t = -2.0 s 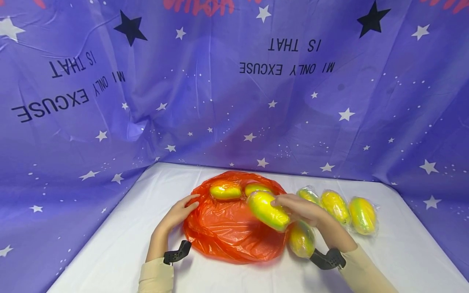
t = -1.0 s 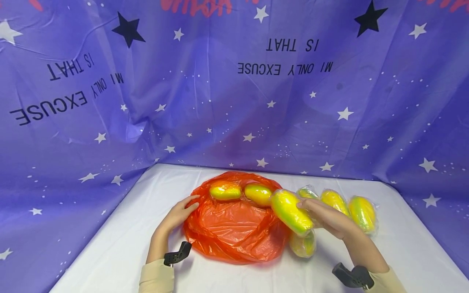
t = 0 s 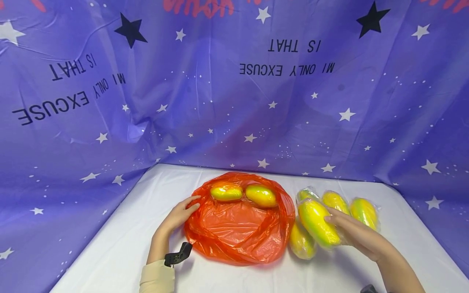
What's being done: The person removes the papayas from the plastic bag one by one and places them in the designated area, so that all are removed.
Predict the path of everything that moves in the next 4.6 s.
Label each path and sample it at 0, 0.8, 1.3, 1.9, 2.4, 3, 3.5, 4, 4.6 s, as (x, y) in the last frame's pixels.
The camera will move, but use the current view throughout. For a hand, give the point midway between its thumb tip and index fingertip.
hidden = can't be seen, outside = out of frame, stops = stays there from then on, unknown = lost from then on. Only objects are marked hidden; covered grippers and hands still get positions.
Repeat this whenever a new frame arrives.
plastic-wrapped yellow papaya: (319, 223) (330, 227) (331, 233) (335, 238) (334, 241) (331, 244) stops
right hand: (327, 215) (339, 219) (339, 225) (342, 229) (340, 233) (337, 240) (335, 239) (337, 238) (343, 230)

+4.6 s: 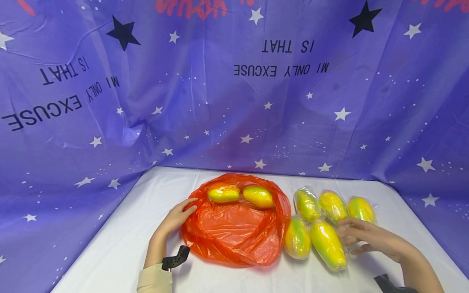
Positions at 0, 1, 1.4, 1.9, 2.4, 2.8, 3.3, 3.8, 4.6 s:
right hand: (341, 229) (315, 208) (294, 204) (276, 199) (267, 195) (264, 193) (264, 191) (262, 194) (261, 199)

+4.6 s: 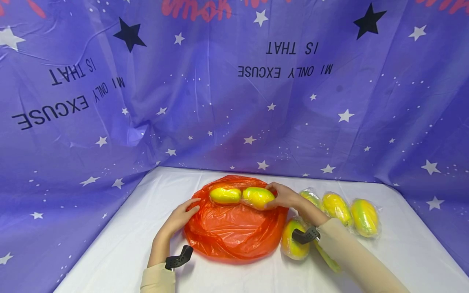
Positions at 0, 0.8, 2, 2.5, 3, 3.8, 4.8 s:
plastic-wrapped yellow papaya: (259, 198) (258, 201) (258, 203) (260, 198) (266, 198) (284, 198) (328, 203)
right hand: (264, 199) (263, 202) (264, 201) (267, 196) (275, 195) (295, 197) (343, 205)

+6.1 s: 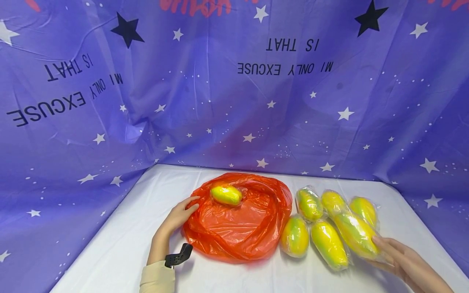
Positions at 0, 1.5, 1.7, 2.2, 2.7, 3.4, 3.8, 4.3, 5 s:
plastic-wrapped yellow papaya: (356, 234) (355, 246) stops
right hand: (376, 243) (370, 254) (370, 255) (371, 258) (374, 256) (375, 235) (363, 223) (326, 214) (296, 207)

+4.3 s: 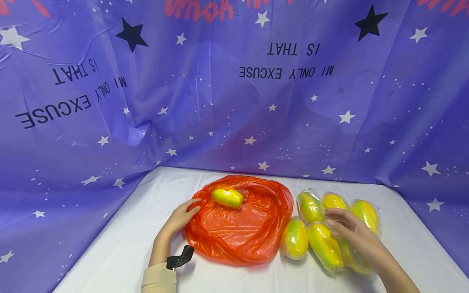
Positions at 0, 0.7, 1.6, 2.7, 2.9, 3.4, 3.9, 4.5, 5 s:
right hand: (328, 216) (297, 209) (268, 202) (252, 194) (250, 195) (245, 194) (239, 195) (236, 195) (233, 196)

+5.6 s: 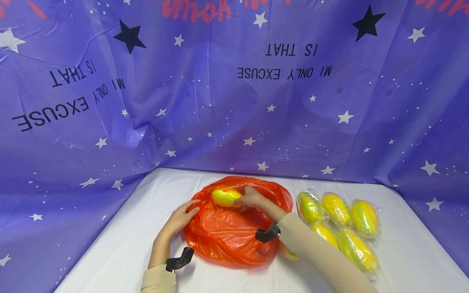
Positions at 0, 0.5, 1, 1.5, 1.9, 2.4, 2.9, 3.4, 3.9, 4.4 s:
plastic-wrapped yellow papaya: (227, 197) (228, 200) (232, 202) (235, 203) (239, 206) (246, 207) (259, 205) (272, 207) (289, 210) (309, 214)
right hand: (232, 198) (234, 201) (240, 207) (243, 205) (248, 207) (256, 208) (269, 208) (284, 210) (302, 215) (324, 221)

